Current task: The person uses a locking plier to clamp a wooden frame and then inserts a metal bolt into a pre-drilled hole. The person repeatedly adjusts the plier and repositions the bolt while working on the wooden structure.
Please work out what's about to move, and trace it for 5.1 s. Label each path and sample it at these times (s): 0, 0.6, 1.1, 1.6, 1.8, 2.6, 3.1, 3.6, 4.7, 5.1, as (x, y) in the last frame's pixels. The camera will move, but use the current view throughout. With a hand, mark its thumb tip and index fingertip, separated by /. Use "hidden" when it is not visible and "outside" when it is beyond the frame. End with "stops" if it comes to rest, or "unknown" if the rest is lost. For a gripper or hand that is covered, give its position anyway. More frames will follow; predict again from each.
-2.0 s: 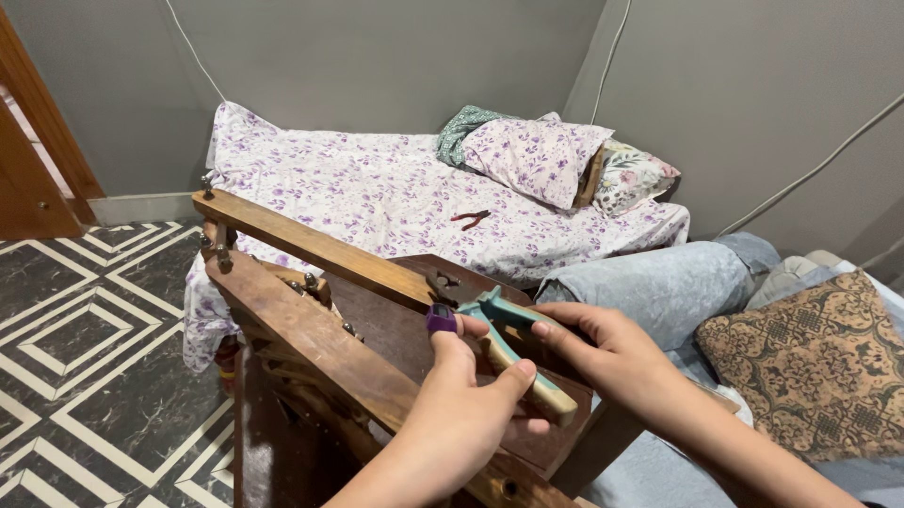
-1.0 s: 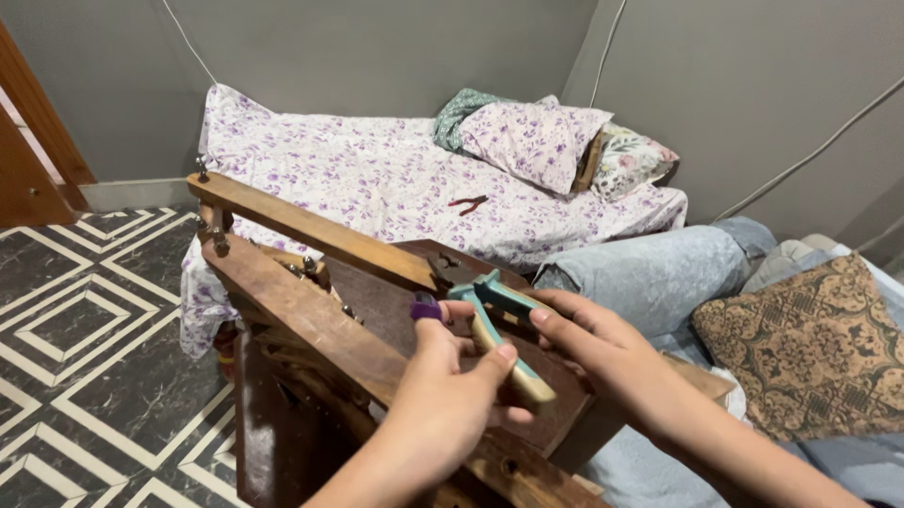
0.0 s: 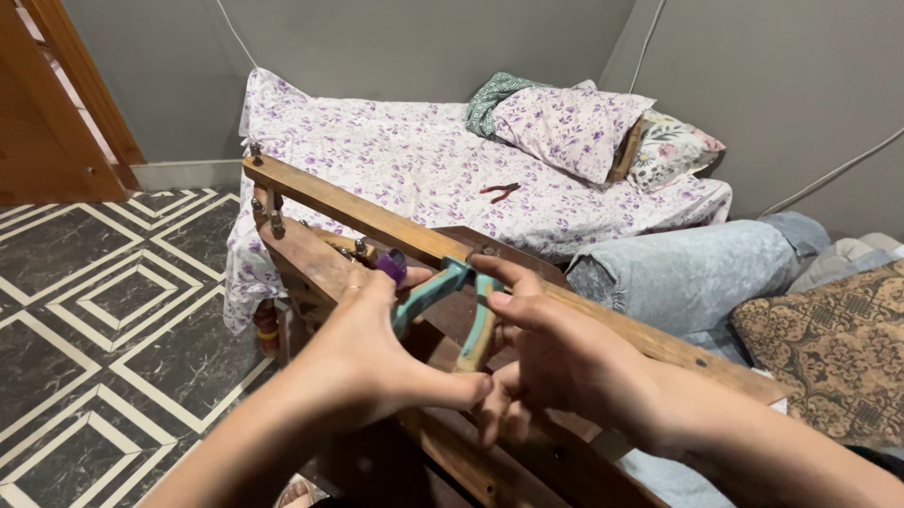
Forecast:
teal and cream handled pliers: (466, 278) (431, 265) (465, 257) (514, 279) (527, 295) (522, 333) (545, 332) (541, 323) (434, 303) (438, 288)
metal bolt: (491, 261) (488, 275) (486, 308) (473, 312) (469, 308) (457, 328) (479, 317) (486, 297) hidden hidden
left hand: (472, 388)/(402, 279) (315, 299)/(401, 220) (391, 194)/(470, 196) (563, 243)/(592, 267) (578, 276)/(613, 324) (579, 326)/(611, 374) (491, 171)/(499, 151) (347, 283)/(380, 311) (401, 382)/(422, 352) (372, 363)/(398, 268)
right hand: (495, 291)/(467, 281) (694, 231)/(634, 233) (673, 244)/(638, 247) (669, 314)/(650, 308) (624, 351)/(663, 279) (649, 382)/(649, 296) (654, 396)/(670, 301) (626, 411)/(678, 323) (337, 418)/(436, 377) (328, 393)/(426, 339)

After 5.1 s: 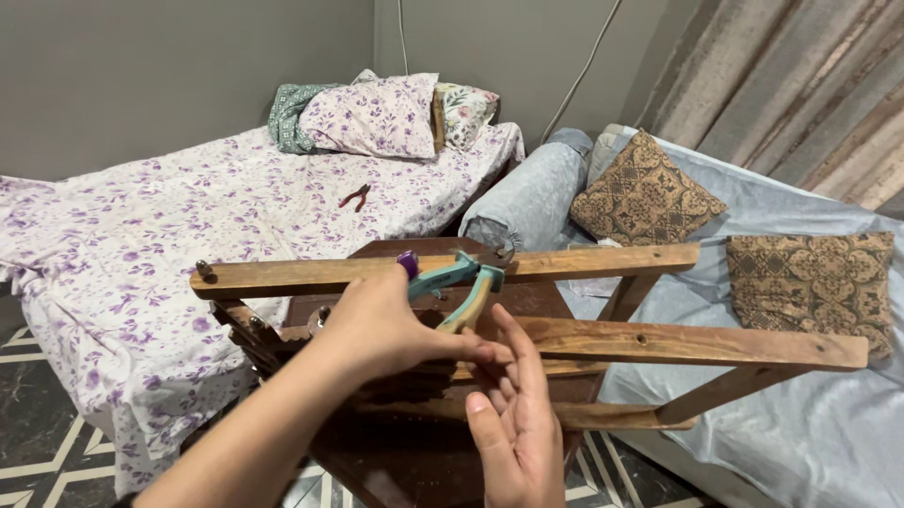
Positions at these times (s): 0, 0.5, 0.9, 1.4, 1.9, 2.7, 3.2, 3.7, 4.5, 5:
teal and cream handled pliers: (475, 274) (467, 276) (461, 270) (482, 240) (518, 267) (539, 264) (563, 295) (571, 282) (514, 268) (493, 277)
metal bolt: hidden (515, 265) (510, 286) (482, 286) (481, 288) (480, 293) (490, 313) (510, 273) hidden hidden
left hand: (475, 356)/(412, 283) (410, 328)/(403, 249) (379, 277)/(441, 231) (449, 188)/(506, 200) (552, 241)/(587, 263) (564, 242)/(607, 263) (351, 82)/(378, 97) (441, 254)/(460, 272) (581, 344)/(525, 311) (527, 365)/(436, 277)
right hand: (477, 395)/(505, 311) (532, 333)/(530, 275) (637, 276)/(626, 240) (648, 251)/(637, 230) (595, 267)/(584, 209) (630, 247)/(592, 204) (662, 311)/(652, 233) (643, 325)/(682, 279) (611, 358)/(579, 344) (557, 374)/(527, 351)

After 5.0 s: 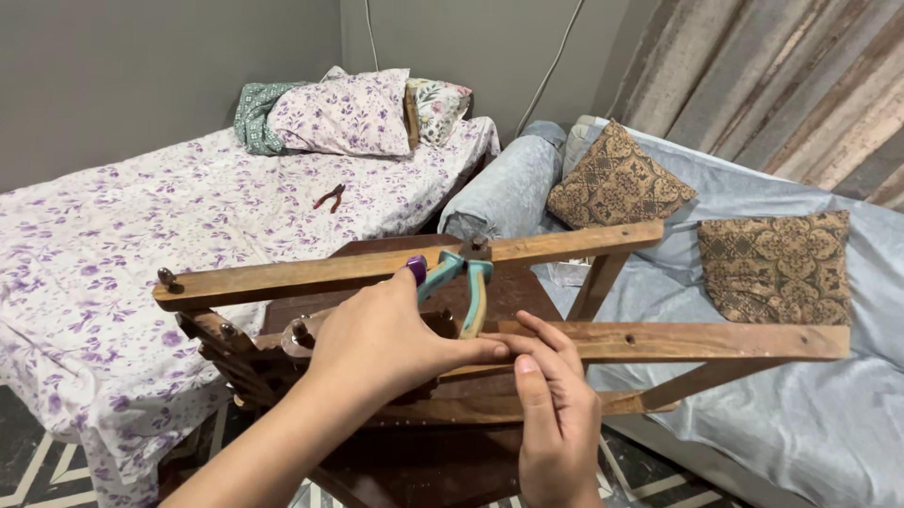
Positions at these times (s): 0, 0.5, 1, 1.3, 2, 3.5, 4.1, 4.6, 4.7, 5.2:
teal and cream handled pliers: (463, 270) (440, 257) (421, 264) (418, 263) (419, 261) (427, 248) (424, 253) stops
left hand: (499, 357)/(406, 272) (409, 323)/(361, 276) (346, 306)/(365, 241) (345, 308)/(349, 272) (382, 298)/(381, 274) (381, 285)/(372, 270) (379, 293)/(363, 269) (376, 291)/(368, 265) (376, 292)/(366, 272) (377, 294)/(359, 281)
right hand: (529, 364)/(499, 342) (507, 311)/(487, 290) (567, 274)/(557, 263) (547, 278)/(539, 272) (540, 283)/(534, 280) (530, 293)/(525, 286) (532, 293)/(531, 263) (529, 295)/(529, 266) (529, 296)/(527, 268) (529, 300)/(522, 275)

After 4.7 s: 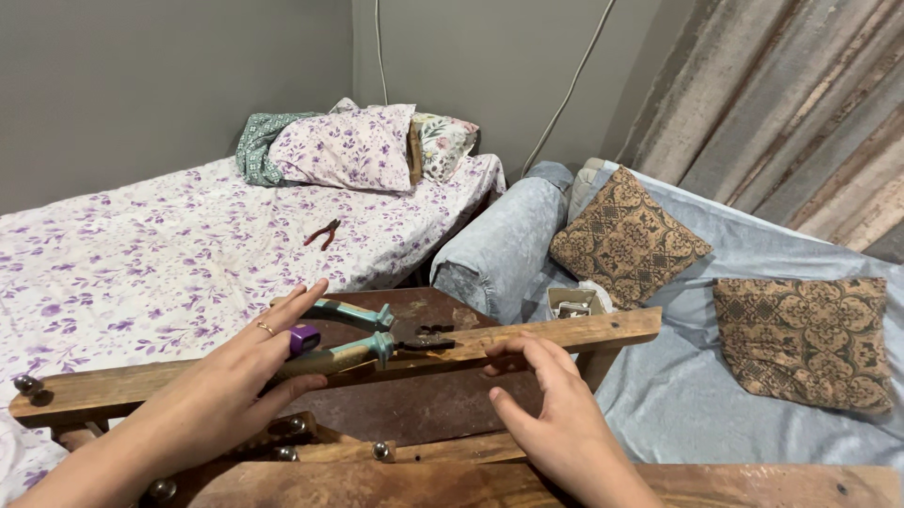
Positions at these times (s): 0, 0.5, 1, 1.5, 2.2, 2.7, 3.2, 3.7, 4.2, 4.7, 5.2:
teal and cream handled pliers: (377, 334) (376, 336) (368, 334) (382, 339) (367, 337) (370, 340) (374, 333) (372, 334) (373, 319) (413, 303) (450, 319)
left hand: (312, 385)/(306, 355) (315, 386)/(297, 365) (324, 393)/(343, 320) (333, 395)/(340, 352) (331, 387)/(340, 342) (329, 399)/(357, 345) (330, 385)/(347, 341) (316, 398)/(345, 350) (316, 349)/(340, 309) (383, 288)/(430, 273) (449, 294)/(478, 315)
right hand: (497, 395)/(497, 358) (496, 400)/(492, 366) (494, 402)/(488, 378) (491, 406)/(486, 381) (491, 405)/(487, 381) (491, 403)/(486, 378) (488, 404)/(484, 380) (489, 404)/(484, 380) (495, 406)/(489, 386) (564, 357)/(546, 346) (520, 275)/(492, 227)

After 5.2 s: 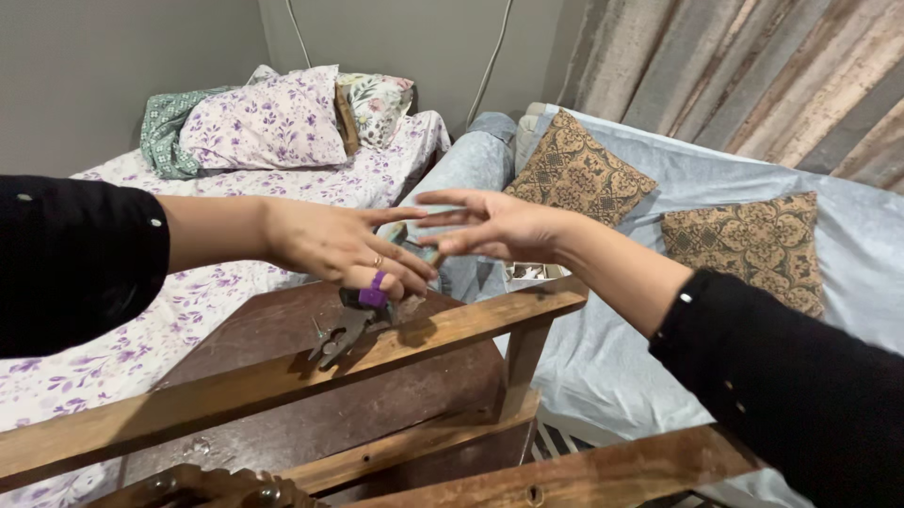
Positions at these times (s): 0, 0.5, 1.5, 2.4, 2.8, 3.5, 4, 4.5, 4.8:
teal and cream handled pliers: (373, 308) (380, 313) (415, 329) (369, 347) (315, 376) (274, 369) (297, 366) (285, 367) (284, 369)
metal bolt: (331, 349) (334, 355) (356, 318) hidden hidden (282, 336) (305, 334) (305, 339) (310, 347)
left hand: (369, 281)/(404, 300) (381, 294)/(416, 301) (285, 372)/(284, 347) (325, 409)/(378, 413) (337, 491)/(322, 405) (310, 506)/(224, 386) (316, 490)/(230, 386) (247, 483)/(209, 376) (226, 500)/(210, 388)
right hand: (448, 251)/(418, 202) (463, 289)/(409, 237) (490, 395)/(521, 306) (387, 461)/(481, 382) (368, 480)/(435, 400) (344, 479)/(357, 432) (351, 476)/(365, 402) (356, 456)/(369, 391) (381, 410)/(402, 350)

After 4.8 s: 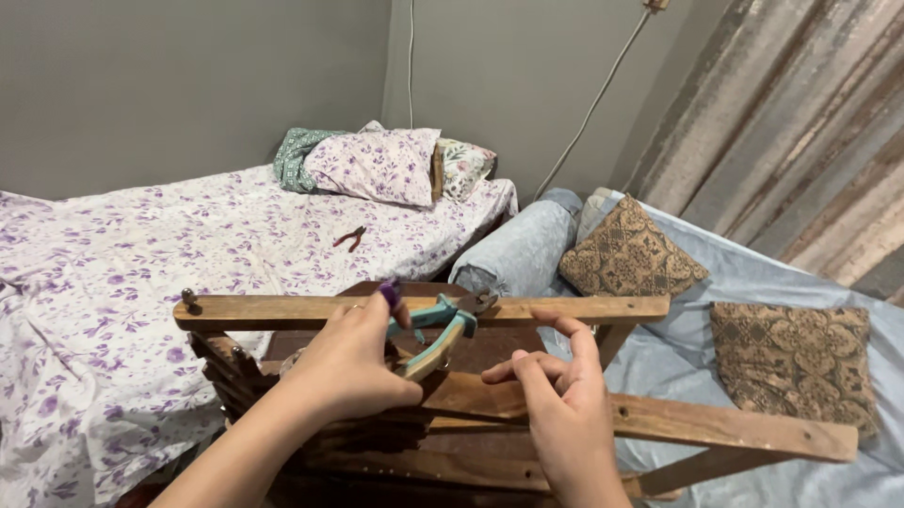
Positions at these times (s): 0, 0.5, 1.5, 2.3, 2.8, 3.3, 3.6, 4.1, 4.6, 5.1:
teal and cream handled pliers: (452, 316) (448, 322) (422, 320) (471, 301) (502, 298) (506, 288) (506, 290) (510, 302) (517, 300) (530, 322)
metal bolt: (483, 299) (484, 300) (472, 321) (479, 344) (477, 332) (475, 315) (467, 312) (469, 321) (474, 312) (477, 313)
left hand: (408, 396)/(394, 322) (399, 412)/(381, 349) (328, 349)/(363, 308) (441, 246)/(486, 248) (544, 255)/(554, 289) (544, 250)/(561, 276) (547, 261)/(572, 290) (546, 278)/(576, 305) (545, 289)/(578, 306) (539, 200)/(554, 200)
right hand: (523, 354)/(536, 319) (577, 310)/(577, 278) (565, 305)/(551, 295) (611, 345)/(622, 328) (624, 326)/(622, 309) (567, 285)/(581, 249) (570, 294)/(568, 246) (583, 321)/(564, 266) (595, 323)/(589, 263) (592, 369)/(623, 304)

